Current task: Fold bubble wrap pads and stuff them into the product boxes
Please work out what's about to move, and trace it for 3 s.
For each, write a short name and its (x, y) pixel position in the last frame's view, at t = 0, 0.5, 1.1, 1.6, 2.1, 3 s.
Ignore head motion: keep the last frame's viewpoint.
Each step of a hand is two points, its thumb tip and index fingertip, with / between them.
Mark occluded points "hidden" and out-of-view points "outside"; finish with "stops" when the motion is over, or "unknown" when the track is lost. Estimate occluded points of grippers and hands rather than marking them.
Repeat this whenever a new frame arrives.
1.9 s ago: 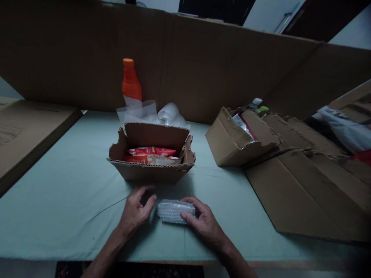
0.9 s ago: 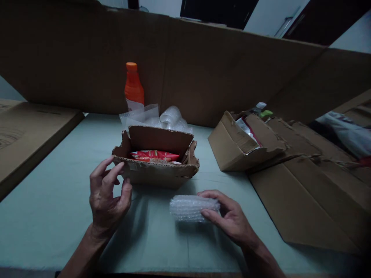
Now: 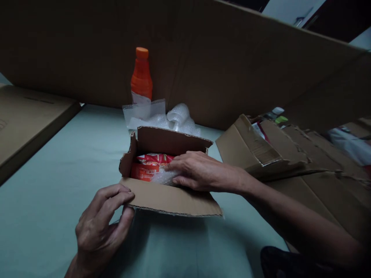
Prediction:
rolled bubble wrap pad: (169, 177) (165, 176) (166, 177) (168, 179) (171, 185) (134, 195)
cardboard box with red snack packets: (167, 174) (168, 174) (169, 174) (167, 166) (173, 175) (127, 188)
left hand: (125, 198)/(132, 195) (124, 200)/(131, 197) (123, 201)/(130, 197) (125, 188)/(105, 166) (138, 196)/(129, 180) (89, 231)/(72, 217)
right hand: (176, 178)/(169, 175) (172, 177)/(179, 179) (177, 174)/(176, 174) (203, 198)/(202, 177) unknown

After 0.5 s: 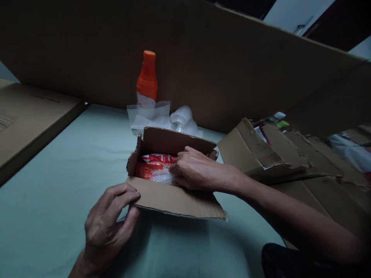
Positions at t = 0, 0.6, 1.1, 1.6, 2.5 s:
rolled bubble wrap pad: (168, 176) (169, 178) (172, 179) (174, 186) (138, 194)
cardboard box with red snack packets: (173, 175) (173, 174) (170, 166) (176, 175) (131, 187)
left hand: (131, 198)/(139, 195) (130, 199)/(138, 195) (131, 186)/(112, 164) (143, 195)/(134, 179) (96, 228)/(78, 214)
right hand: (177, 177)/(184, 179) (182, 174)/(181, 175) (206, 199)/(205, 179) unknown

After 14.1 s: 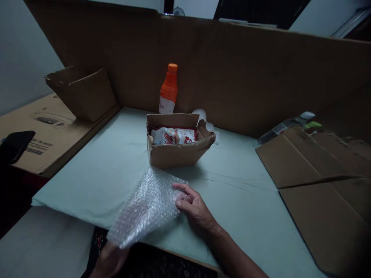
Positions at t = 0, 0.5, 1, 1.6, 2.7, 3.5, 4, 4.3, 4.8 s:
bubble wrap sheet: (148, 207) (175, 207) (182, 212) (182, 197) (164, 198) (166, 205) (178, 214) (176, 209) (174, 204)
left hand: (123, 231)/(137, 215) (139, 208)/(145, 197) (142, 219)/(134, 193) (161, 222)/(167, 211) (140, 196)/(139, 196) (137, 196)/(138, 193) (166, 180)/(170, 173) (146, 232)/(164, 223) (162, 231)/(172, 224)
right hand: (175, 203)/(171, 187) (199, 216)/(194, 205) (211, 234)/(198, 216) (216, 224)/(208, 196) (189, 191)/(186, 191) (186, 193)/(183, 193) (192, 227)/(185, 204) (190, 224)/(180, 213) (195, 226)/(188, 219)

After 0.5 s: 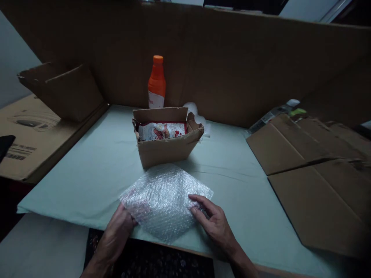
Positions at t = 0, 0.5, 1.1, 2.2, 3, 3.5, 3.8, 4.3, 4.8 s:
bubble wrap sheet: (166, 201) (174, 205) (172, 191) (157, 193) (158, 200) (170, 208) (167, 203) (165, 199) (160, 195)
left hand: (129, 206)/(138, 194) (135, 216)/(125, 191) (153, 217)/(158, 206) (132, 194)/(132, 193) (129, 194)/(131, 191) (157, 176)/(161, 168) (139, 228)/(157, 217) (155, 226)/(165, 217) (154, 204)/(151, 188)
right hand: (191, 208)/(186, 198) (202, 223)/(191, 208) (206, 213)/(200, 188) (181, 184)/(179, 185) (178, 186)/(176, 187) (185, 219)/(178, 198) (183, 216)/(174, 206) (187, 218)/(181, 211) (169, 221)/(157, 209)

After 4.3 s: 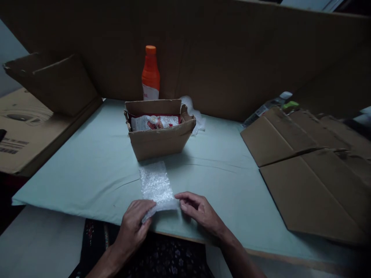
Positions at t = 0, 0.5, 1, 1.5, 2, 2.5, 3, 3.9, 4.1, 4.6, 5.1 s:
bubble wrap sheet: (158, 188) (154, 184) (154, 183) (154, 192) (154, 195) (153, 202) (149, 200) (147, 194) (148, 196) (148, 193) (147, 201)
left hand: (148, 213)/(157, 205) (148, 194)/(145, 180) (141, 204)/(147, 194) (144, 198)/(146, 191) (145, 194)/(144, 183) (144, 200)/(149, 191) (138, 194)/(140, 190) (131, 193)/(131, 189) (132, 193)/(134, 191) (133, 193)/(134, 188) (134, 199)/(132, 186)
right hand: (179, 205)/(174, 200) (162, 209)/(150, 198) (159, 198)/(152, 194) (158, 199)/(154, 193) (159, 197)/(159, 190) (156, 207)/(153, 193) (154, 210)/(150, 190) (155, 192)/(149, 184) (155, 194)/(149, 186) (156, 191)/(150, 184) (154, 194)/(149, 189)

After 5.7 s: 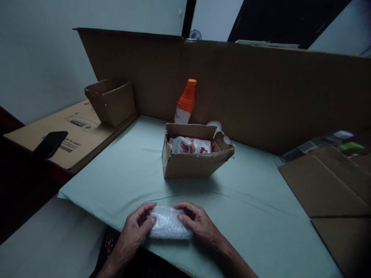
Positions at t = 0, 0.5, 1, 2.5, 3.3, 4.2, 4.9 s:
bubble wrap sheet: (169, 222) (158, 214) (157, 207) (157, 205) (191, 190) (206, 162) (209, 139)
left hand: (157, 217)/(157, 204) (150, 212)/(150, 201) (147, 206)/(148, 198) (152, 202)/(148, 193) (156, 189)/(152, 188) (156, 197)/(155, 195) (158, 172)/(157, 168)
right hand: (178, 216)/(173, 210) (166, 202)/(161, 199) (169, 194)/(166, 194) (165, 223)/(158, 202) (194, 194)/(193, 191) (211, 162)/(217, 148) (215, 141)/(223, 127)

